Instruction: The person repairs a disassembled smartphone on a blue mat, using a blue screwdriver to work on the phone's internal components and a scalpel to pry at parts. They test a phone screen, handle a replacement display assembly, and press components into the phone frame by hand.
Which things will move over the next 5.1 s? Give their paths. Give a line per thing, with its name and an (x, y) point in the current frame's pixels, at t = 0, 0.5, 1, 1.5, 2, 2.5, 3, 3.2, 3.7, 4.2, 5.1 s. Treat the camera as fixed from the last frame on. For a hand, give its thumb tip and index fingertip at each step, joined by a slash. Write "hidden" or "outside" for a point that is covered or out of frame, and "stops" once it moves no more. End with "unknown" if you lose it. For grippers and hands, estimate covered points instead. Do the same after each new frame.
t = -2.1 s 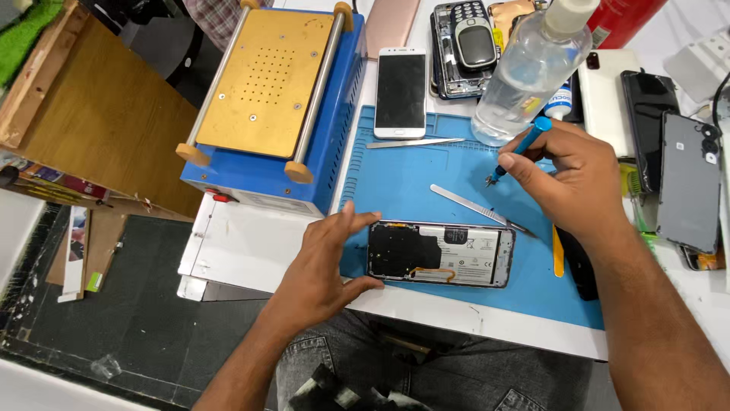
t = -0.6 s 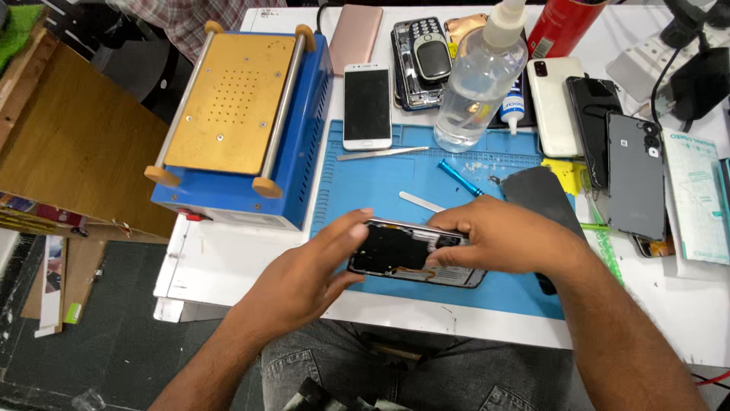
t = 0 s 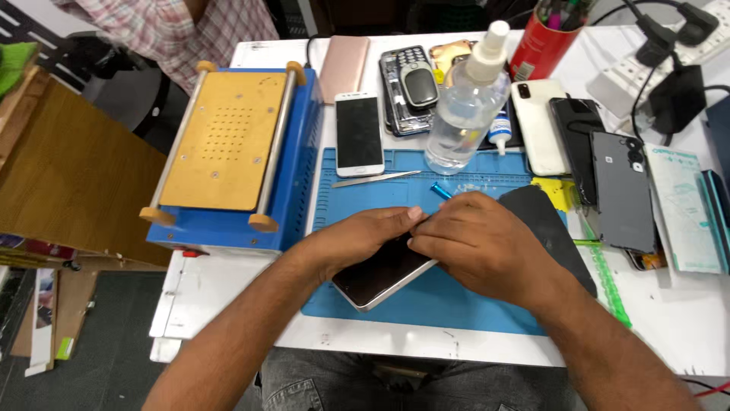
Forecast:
smartphone with back cover removed: (394, 263) (381, 232) (380, 194) (356, 200) (351, 203) (329, 198) (334, 189) (348, 185) (354, 193) stops
metal scalpel: (437, 240) (437, 240) (440, 241) (443, 247) (429, 239) (412, 232) (422, 259) (457, 238) (517, 275) (517, 289) (512, 294)
left hand: (417, 211)/(431, 229) (381, 190)/(402, 186) (380, 199)/(373, 152) (341, 219)/(350, 137) (338, 223)/(343, 141) (329, 223)/(329, 143) (332, 212)/(333, 169) (341, 213)/(339, 187) (356, 214)/(358, 196) (359, 213)/(345, 192) (358, 215)/(345, 171)
right hand: (436, 253)/(416, 244) (506, 216)/(510, 208) (459, 254)/(464, 249) (456, 261)/(449, 250) (435, 253)/(436, 251) (403, 249)/(396, 255) (415, 266)/(406, 258) (425, 247)/(414, 238) (445, 267)/(438, 253) (439, 266)/(436, 249) (434, 267)/(434, 253)

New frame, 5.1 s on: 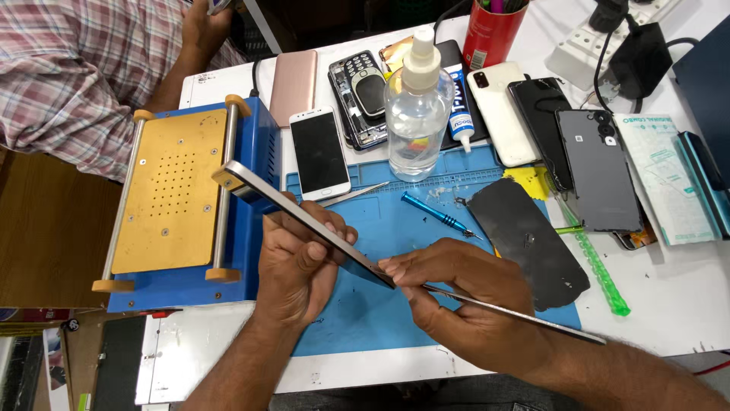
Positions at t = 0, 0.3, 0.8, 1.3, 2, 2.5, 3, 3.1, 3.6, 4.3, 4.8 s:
metal scalpel: (496, 308) (497, 310) (490, 328) (484, 331) (486, 323) (492, 314) (492, 315) (492, 316) (459, 333) (398, 262) (395, 257)
left hand: (318, 248)/(299, 199) (319, 248)/(299, 197) (316, 243)/(304, 201) (314, 240)/(302, 199) (318, 240)/(299, 208) (321, 238)/(310, 211) (319, 239)/(304, 209) (320, 241)/(299, 200) (336, 242)/(296, 200) (283, 246)/(304, 185) (298, 236)/(309, 178)
right hand: (409, 290)/(405, 277) (408, 293)/(404, 280) (402, 294)/(402, 279) (403, 293)/(400, 279) (403, 289)/(398, 275) (407, 294)/(405, 278) (404, 288)/(404, 275) (402, 286)/(402, 273) (399, 261)/(405, 267) (409, 308)/(438, 301) (396, 255)/(397, 247)

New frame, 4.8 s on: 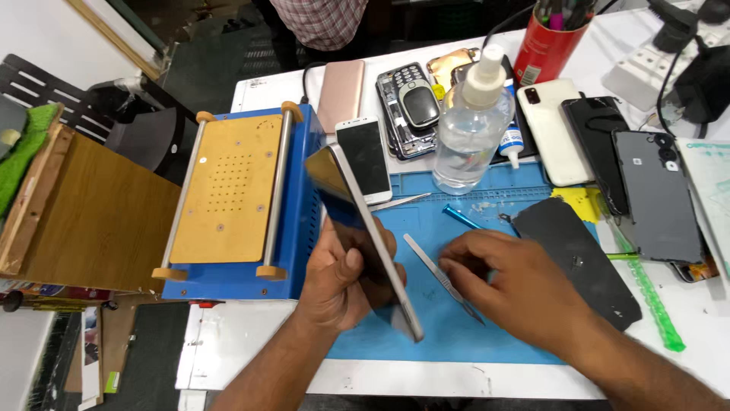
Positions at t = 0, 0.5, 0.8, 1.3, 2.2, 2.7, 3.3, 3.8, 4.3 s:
smartphone with back cover removed: (365, 240) (361, 227) (361, 229) (380, 252) (376, 220) (378, 220) (377, 222) (374, 226) (379, 232)
metal scalpel: (443, 277) (485, 323) stops
small SIM card tray: hidden hidden hidden hidden (425, 267) (421, 274) (438, 270) (458, 270) hidden
left hand: (353, 250)/(363, 191) (370, 252)/(346, 192) (373, 254)/(350, 199) (363, 246)/(385, 215) (383, 232)/(360, 185) (382, 226)/(369, 186) (382, 224)/(368, 185) (377, 225)/(373, 188) (383, 230)/(371, 194)
right hand: (444, 274)/(443, 266) (445, 293)/(431, 278) (445, 289)/(434, 280) (429, 351)/(401, 323) (428, 266)/(427, 271) (426, 268)/(425, 271) (448, 257)/(455, 261) (473, 266)/(475, 261) (432, 298)/(407, 268)

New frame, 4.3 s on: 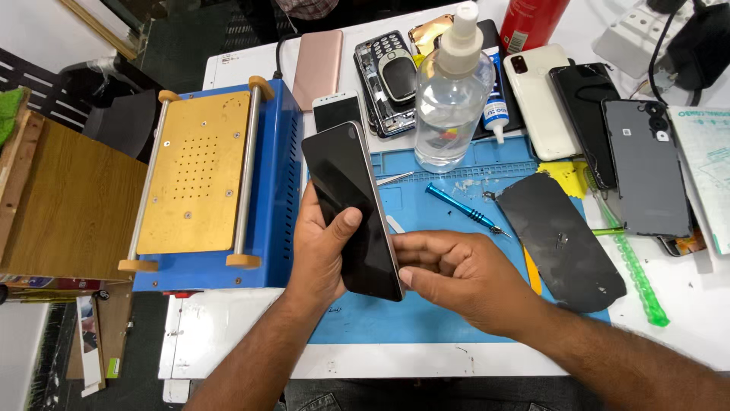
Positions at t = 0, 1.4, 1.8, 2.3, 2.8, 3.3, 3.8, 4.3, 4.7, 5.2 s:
smartphone with back cover removed: (354, 211) (406, 257) (401, 261) (397, 272) (408, 286) (415, 193) (373, 183) (371, 183) (383, 190) (370, 197)
left hand: (356, 209)/(346, 171) (414, 267)/(401, 200) (409, 280)/(403, 208) (399, 296)/(404, 221) (409, 313)/(422, 256) (345, 196)/(325, 154) (340, 191)/(314, 146) (339, 192)/(310, 144) (350, 197)/(320, 152) (334, 192)/(301, 139)
right hand: (408, 277)/(384, 247) (459, 222)/(443, 181) (467, 217)/(451, 208) (464, 239)/(440, 220) (477, 257)/(439, 222) (505, 197)/(494, 145) (447, 245)/(446, 160) (447, 244)/(445, 160) (469, 222)/(459, 183) (455, 237)/(430, 209)

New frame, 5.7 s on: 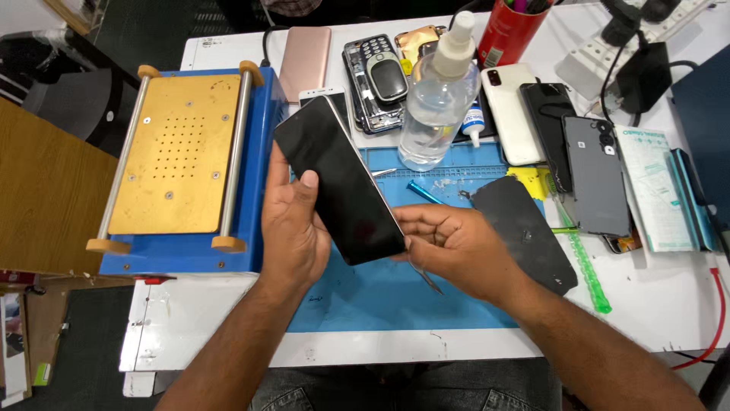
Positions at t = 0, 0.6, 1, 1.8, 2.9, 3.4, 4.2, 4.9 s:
smartphone with back cover removed: (340, 183) (373, 219) (376, 218) (383, 239) (380, 254) (378, 267) (384, 276) (378, 276)
left hand: (311, 173)/(295, 127) (357, 188)/(347, 139) (360, 192)/(348, 139) (374, 212)/(372, 156) (370, 210)/(385, 171) (343, 193)/(420, 220) (389, 203)/(435, 232) (371, 206)/(429, 241)
right hand: (407, 244)/(385, 218) (415, 234)/(405, 177) (415, 233)/(413, 166) (439, 200)/(428, 180) (438, 205)/(418, 177) (405, 225)/(403, 195) (410, 255)/(424, 215) (406, 253)/(438, 230)

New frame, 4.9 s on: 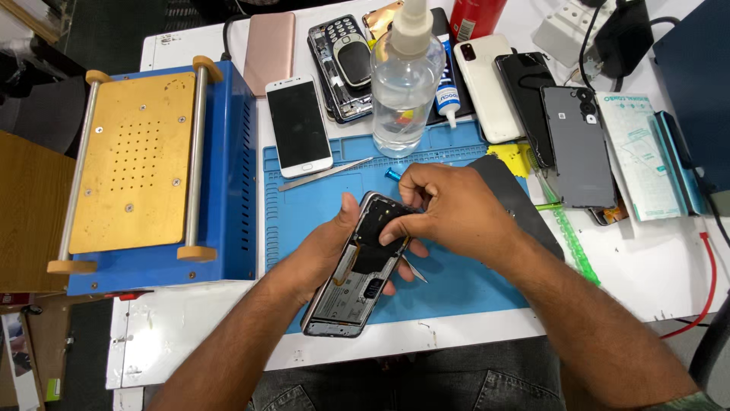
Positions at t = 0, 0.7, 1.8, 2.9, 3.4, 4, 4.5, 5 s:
smartphone with back cover removed: (359, 265) (358, 248) (354, 223) (352, 220) (356, 218) (359, 220) (360, 227) (355, 227)
left hand: (344, 193)/(411, 224) (311, 170)/(398, 182) (366, 209)/(339, 140) (353, 195)/(325, 135) (304, 158)/(342, 124) (305, 158)/(353, 129) (310, 159)/(366, 141) (310, 158)/(366, 141)
right hand: (387, 238)/(418, 213) (385, 195)/(399, 173) (387, 194)/(388, 187) (375, 201)/(388, 199) (386, 198)/(391, 187) (387, 201)/(397, 177) (361, 206)/(353, 184) (365, 210)/(352, 189)

